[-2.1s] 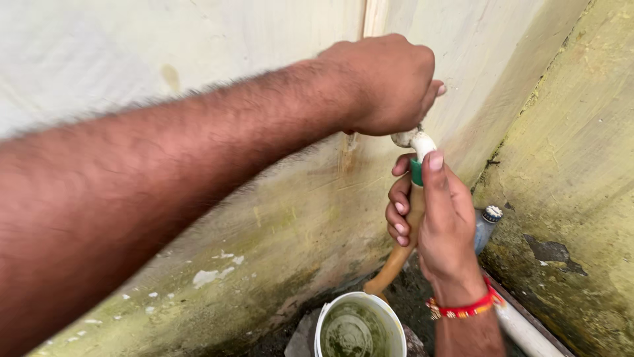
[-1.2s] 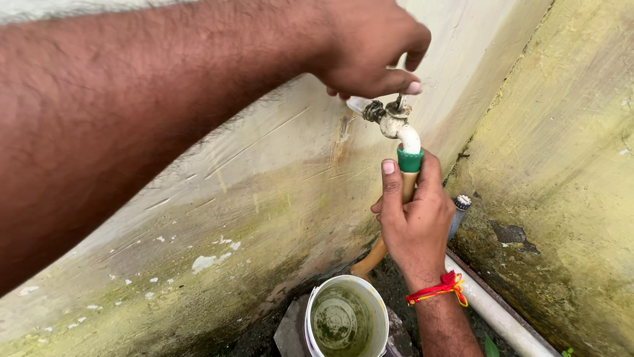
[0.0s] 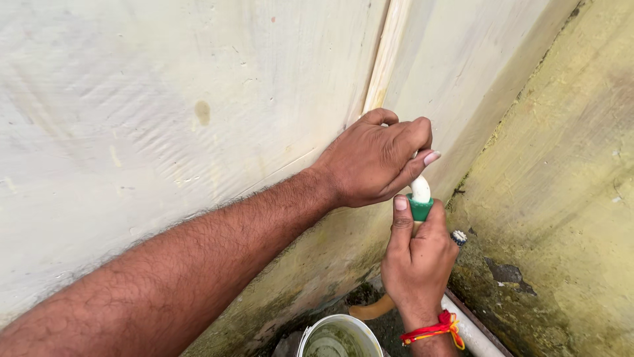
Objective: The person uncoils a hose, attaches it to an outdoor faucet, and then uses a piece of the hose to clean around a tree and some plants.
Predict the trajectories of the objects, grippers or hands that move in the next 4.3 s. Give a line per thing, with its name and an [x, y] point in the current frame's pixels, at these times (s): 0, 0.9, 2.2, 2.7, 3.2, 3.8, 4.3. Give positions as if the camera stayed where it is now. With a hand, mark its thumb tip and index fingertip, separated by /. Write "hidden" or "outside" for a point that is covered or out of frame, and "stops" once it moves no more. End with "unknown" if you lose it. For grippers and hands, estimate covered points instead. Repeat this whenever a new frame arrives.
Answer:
tan rubber hose with green connector: [376, 308] [381, 287] [389, 287] [386, 291] [388, 291] [392, 271] [392, 271]
left hand: [431, 158]/[419, 148] [433, 170]/[420, 155] [404, 161]/[421, 142] [407, 157]/[408, 139] [420, 160]/[406, 143] [388, 149]/[413, 127] [416, 171]/[446, 125]
right hand: [400, 201]/[408, 222] [422, 200]/[403, 218] [409, 213]/[381, 204] [406, 216]/[384, 213] [405, 214]/[384, 215] [417, 182]/[436, 157] [390, 251]/[415, 213]

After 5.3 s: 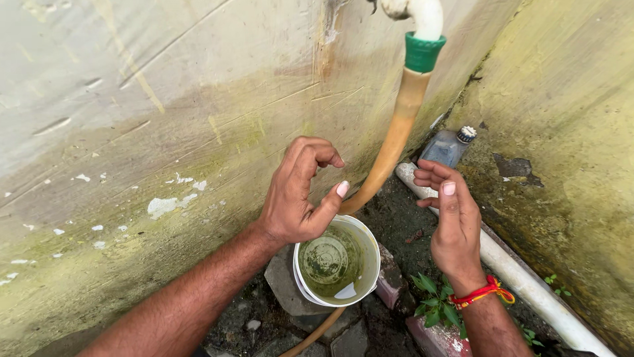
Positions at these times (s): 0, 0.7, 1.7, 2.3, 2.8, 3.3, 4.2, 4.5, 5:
left hand: [337, 188]/[334, 164] [333, 202]/[333, 163] unknown
right hand: [450, 183]/[424, 166] [411, 198]/[424, 146] unknown

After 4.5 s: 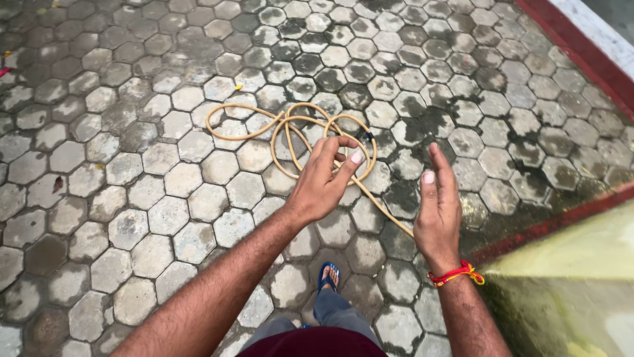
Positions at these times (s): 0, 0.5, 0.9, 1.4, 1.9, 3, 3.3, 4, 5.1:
tan rubber hose with green connector: [292, 144] [292, 144] [292, 144] [292, 144] [292, 144] [292, 144] [292, 144] [292, 144] [251, 128]
left hand: [357, 158]/[352, 146] [294, 61]/[294, 59] [338, 71]/[348, 70] [428, 136]/[441, 136] [409, 92]/[417, 92] outside outside/[213, 1] [243, 88]/[243, 93] [249, 130]/[249, 133]
right hand: [429, 174]/[434, 146] [353, 73]/[360, 54] [350, 66]/[378, 57] [446, 172]/[486, 174] [441, 115]/[467, 104] outside outside [250, 94]/[255, 97] [257, 121]/[259, 120]

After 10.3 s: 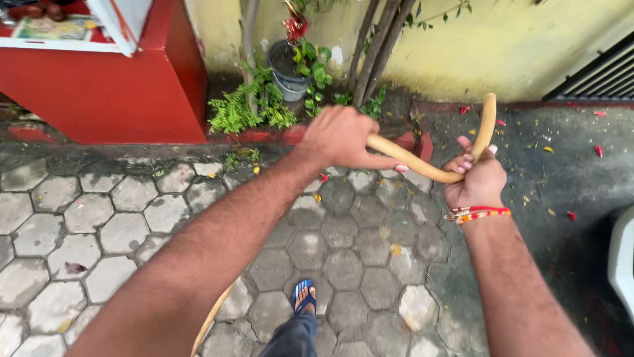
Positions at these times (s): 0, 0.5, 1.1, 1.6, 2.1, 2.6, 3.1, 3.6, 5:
tan rubber hose with green connector: [411, 162] [433, 129] [406, 107] [288, 237] [338, 167] [364, 152] [346, 145] [352, 127] [351, 123]
left hand: [391, 172]/[356, 150] [424, 127]/[393, 124] [421, 103]/[400, 121] [368, 150]/[362, 159] [377, 137]/[371, 146] [391, 124]/[382, 129] [367, 130]/[361, 133] [354, 132]/[348, 132] [352, 127]/[347, 132]
right hand: [491, 144]/[465, 138] [484, 98]/[464, 101] [454, 38]/[442, 39] unknown

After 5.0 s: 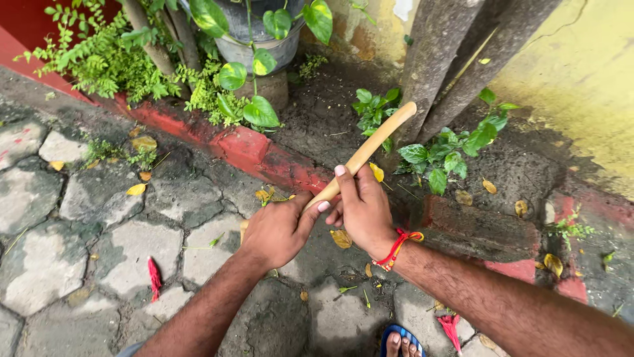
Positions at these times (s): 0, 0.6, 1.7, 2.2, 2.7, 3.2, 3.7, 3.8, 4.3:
tan rubber hose with green connector: [329, 192] [329, 181] [324, 146] [329, 135] [323, 135] [313, 134] [309, 133] [309, 134] [313, 140]
left hand: [321, 208]/[307, 214] [307, 205]/[298, 204] [318, 158]/[313, 156] [321, 145]/[316, 146] [315, 144]/[310, 145] [303, 147]/[299, 148] [299, 147]/[297, 148] [299, 148]/[298, 149] [302, 154]/[297, 151]
right hand: [340, 170]/[340, 182] [383, 121]/[373, 128] [372, 103]/[361, 104] [358, 97]/[353, 105] [355, 78]/[352, 96] [347, 88]/[339, 100] [331, 90]/[336, 107] [340, 85]/[344, 106] [345, 121]/[339, 114]

